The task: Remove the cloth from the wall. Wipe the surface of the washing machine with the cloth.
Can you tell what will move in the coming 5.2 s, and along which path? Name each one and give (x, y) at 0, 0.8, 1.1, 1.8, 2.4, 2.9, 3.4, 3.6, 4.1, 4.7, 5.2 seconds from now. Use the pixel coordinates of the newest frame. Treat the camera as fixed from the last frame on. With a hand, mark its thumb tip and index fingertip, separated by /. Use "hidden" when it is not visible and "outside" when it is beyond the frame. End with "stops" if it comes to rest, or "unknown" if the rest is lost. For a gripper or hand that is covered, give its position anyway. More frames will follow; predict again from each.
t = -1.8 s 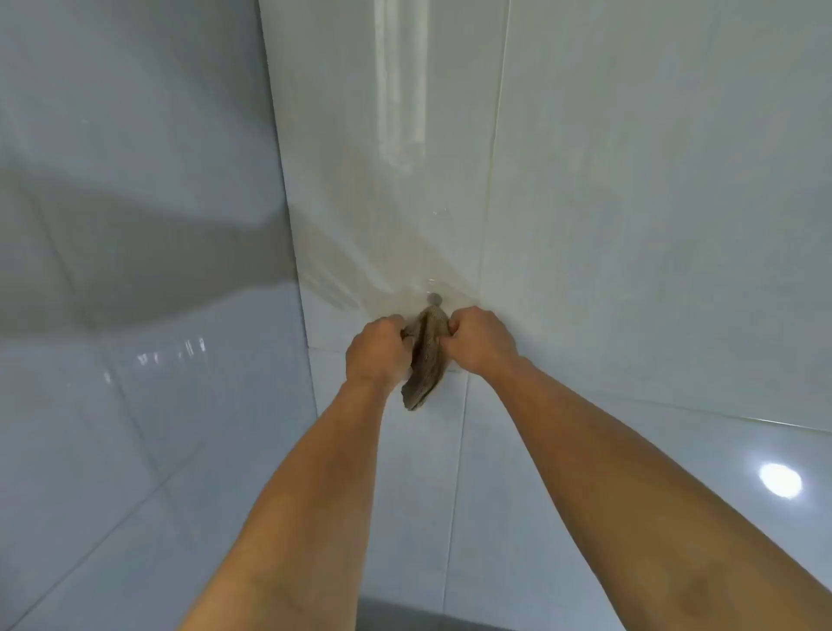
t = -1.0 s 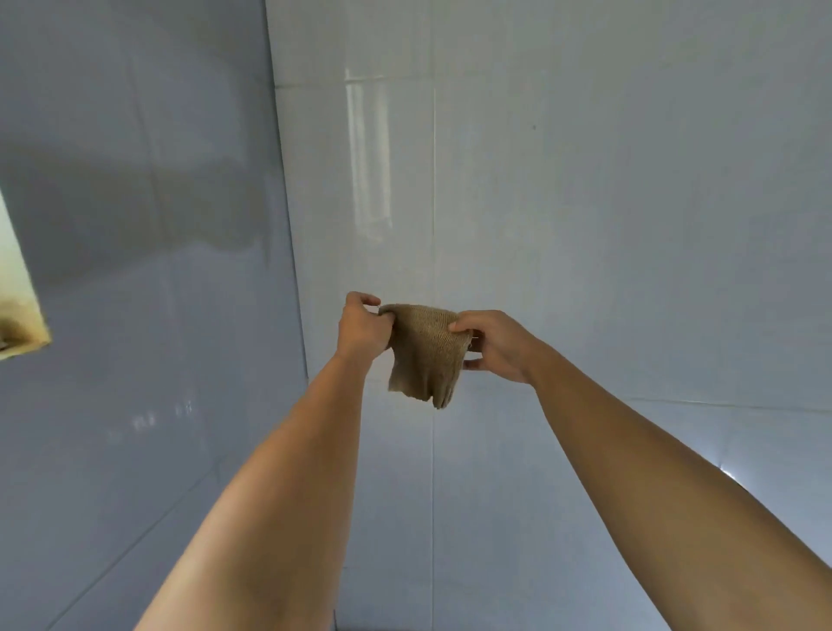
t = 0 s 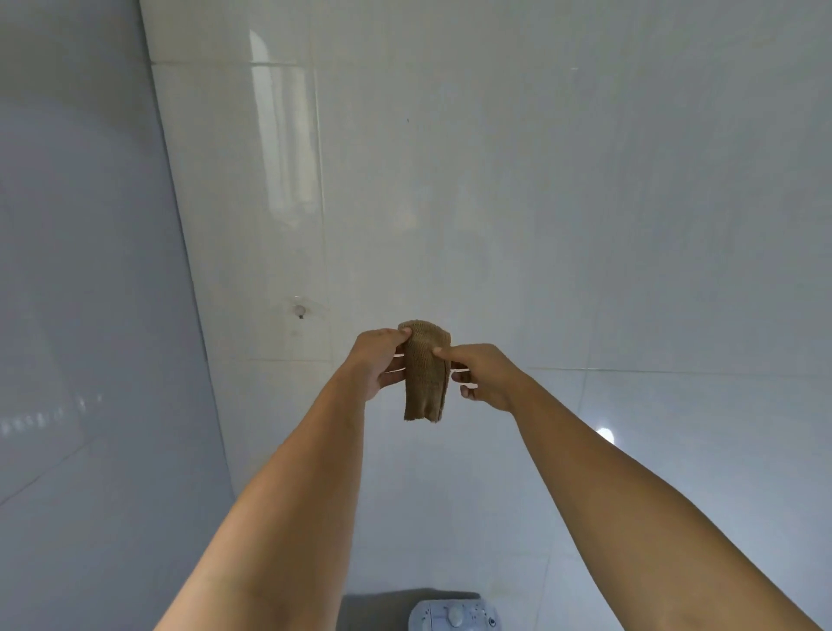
brown cloth: (425, 371) (500, 504) (483, 560) (442, 609) (420, 615) (432, 611) (428, 611) (426, 612) (421, 605) (443, 597) (450, 607)
left hand: (408, 333)/(412, 340) (449, 479)/(444, 490) (425, 556)/(423, 570) outside outside outside outside outside outside outside outside
right hand: (433, 352)/(438, 362) (496, 498)/(490, 499) (483, 547)/(477, 558) (448, 604)/(444, 613) (422, 627)/(422, 614) (446, 630)/(441, 605) (441, 630)/(437, 609) outside/(434, 611) (436, 622)/(430, 599) (454, 601)/(452, 600) (463, 611)/(462, 602)

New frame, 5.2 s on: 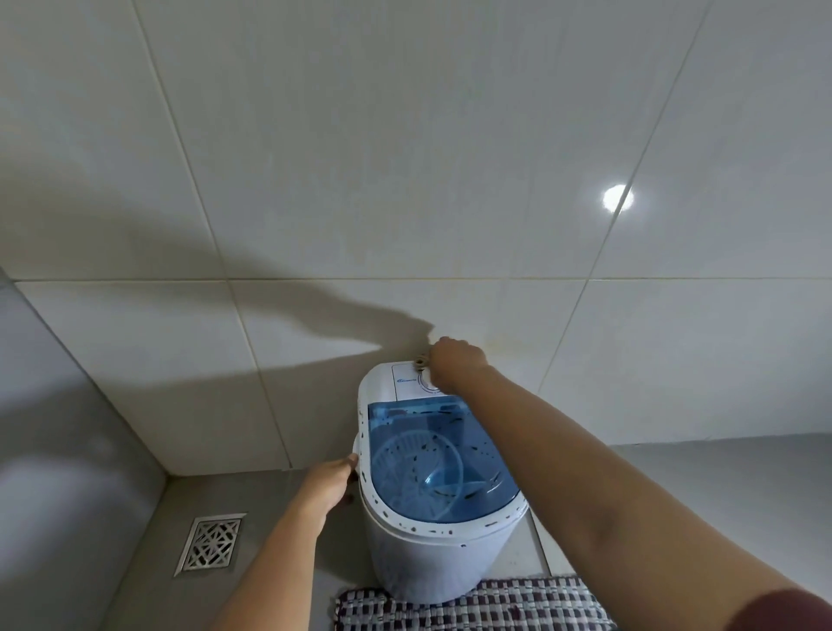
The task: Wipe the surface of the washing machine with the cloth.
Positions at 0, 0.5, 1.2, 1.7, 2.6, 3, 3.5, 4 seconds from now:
brown cloth: (424, 364) (418, 363) (454, 368) (458, 391) (458, 395) (477, 363) (497, 383) (507, 398)
right hand: (446, 366)/(443, 357) (442, 362)/(437, 361) (478, 386)/(470, 367) (475, 414)/(469, 399) (478, 417)/(472, 401) (501, 381)/(495, 373) (517, 398)/(512, 399) (515, 407)/(505, 402)

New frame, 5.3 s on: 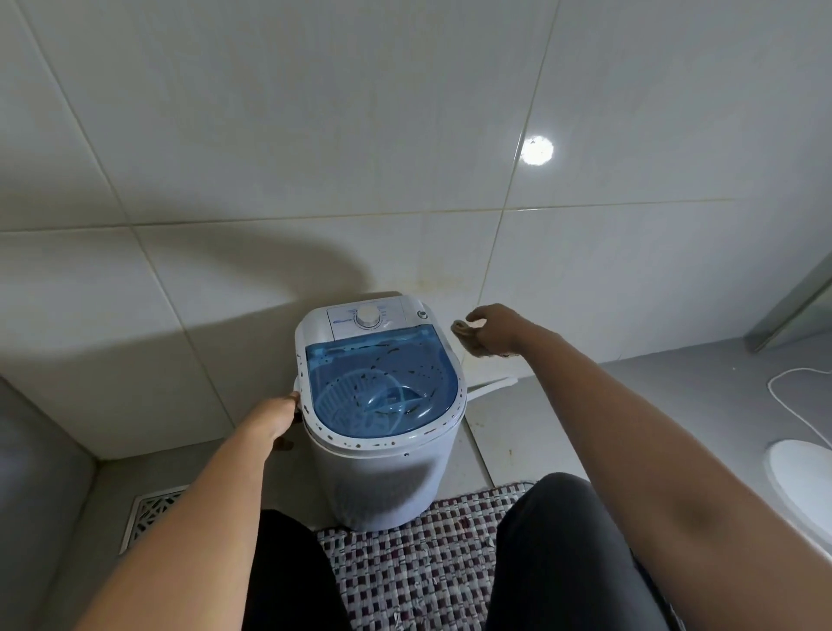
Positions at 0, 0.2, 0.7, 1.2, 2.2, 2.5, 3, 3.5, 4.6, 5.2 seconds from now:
brown cloth: (468, 336) (452, 344) (456, 357) (464, 374) (425, 425) (376, 444) (407, 437) (328, 430) (295, 342) (291, 358)
left hand: (297, 396)/(304, 411) (297, 395)/(306, 409) (296, 395)/(307, 406) (295, 394)/(306, 405) (301, 395)/(308, 411) (302, 393)/(308, 410) (299, 390)/(307, 407) (297, 391)/(303, 410) (273, 411)/(303, 416) (290, 411)/(306, 419)
right hand: (472, 340)/(469, 323) (458, 353)/(456, 353) (447, 356)/(451, 359) (475, 389)/(455, 380) (447, 462)/(419, 422) (396, 492)/(369, 445) (437, 478)/(405, 441) (347, 462)/(320, 427) (318, 343)/(296, 339) (307, 352)/(290, 354)

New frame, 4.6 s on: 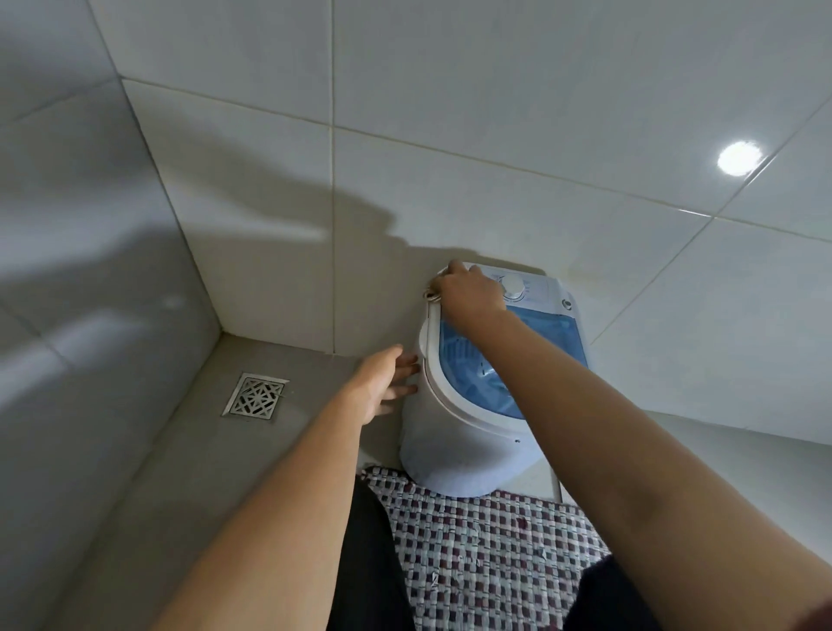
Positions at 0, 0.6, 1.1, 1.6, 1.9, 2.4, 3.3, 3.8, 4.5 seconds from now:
brown cloth: (437, 289) (430, 304) (436, 287) (433, 288) (466, 287) (452, 273) (522, 302) (478, 323) (481, 309)
left hand: (401, 348)/(423, 363) (416, 355)/(427, 367) (423, 344)/(422, 367) (426, 347)/(424, 372) (420, 348)/(418, 366) stops
right hand: (460, 298)/(437, 287) (448, 303)/(428, 299) (463, 302)/(436, 288) (459, 295)/(436, 282) (488, 309)/(471, 290) (472, 293)/(459, 276) (525, 313)/(524, 305) (491, 353)/(476, 323) (494, 329)/(479, 304)

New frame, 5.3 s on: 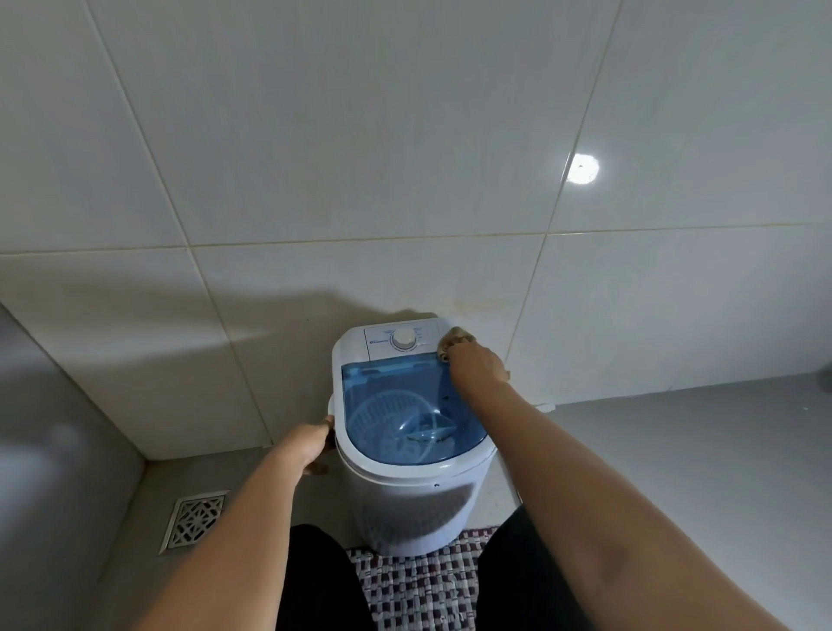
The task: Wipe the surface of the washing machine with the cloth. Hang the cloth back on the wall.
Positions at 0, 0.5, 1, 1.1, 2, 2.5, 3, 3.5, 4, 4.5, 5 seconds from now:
brown cloth: (454, 343) (448, 379) (445, 422) (438, 439) (398, 431) (445, 343) (450, 348) (457, 432) (405, 466) (353, 370) (340, 377)
left hand: (330, 418)/(335, 438) (332, 419)/(336, 431) (334, 419)/(341, 431) (335, 419)/(342, 432) (331, 417)/(341, 433) (330, 420)/(340, 435) (331, 417)/(336, 433) (332, 417)/(336, 435) (332, 414)/(334, 436) (306, 426)/(335, 436) (309, 386)/(322, 395)
right hand: (469, 364)/(458, 358) (462, 412)/(447, 387) (461, 446)/(435, 418) (440, 462)/(412, 428) (379, 461)/(365, 424) (422, 368)/(439, 337) (438, 376)/(445, 348) (430, 472)/(444, 418) (393, 526)/(381, 472) (334, 392)/(336, 361) (355, 369)/(348, 371)

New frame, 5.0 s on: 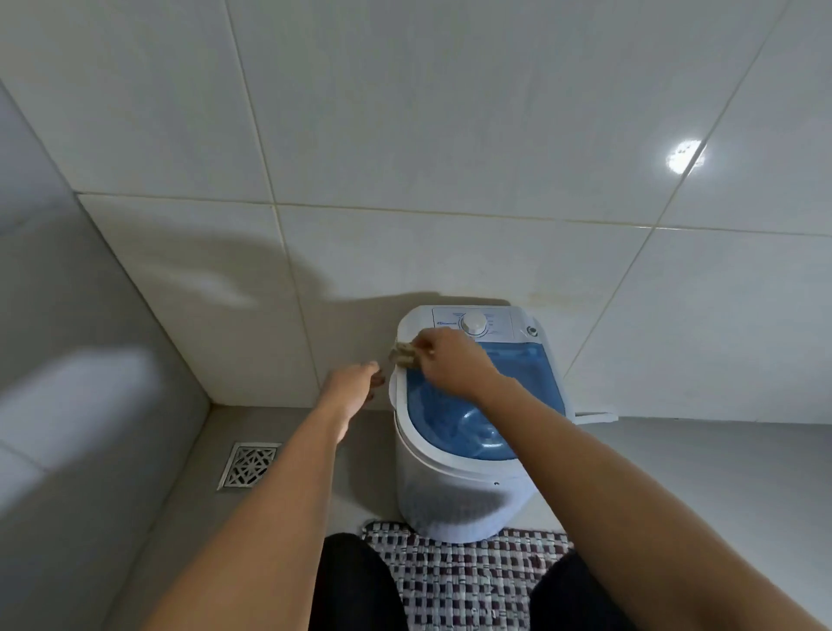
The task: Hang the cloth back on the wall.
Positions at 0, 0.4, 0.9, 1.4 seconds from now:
brown cloth: (407, 355) (442, 251) hidden hidden
left hand: (376, 360)/(386, 370) (410, 218)/(409, 217) unknown
right hand: (424, 350)/(415, 351) (450, 207)/(437, 215) unknown

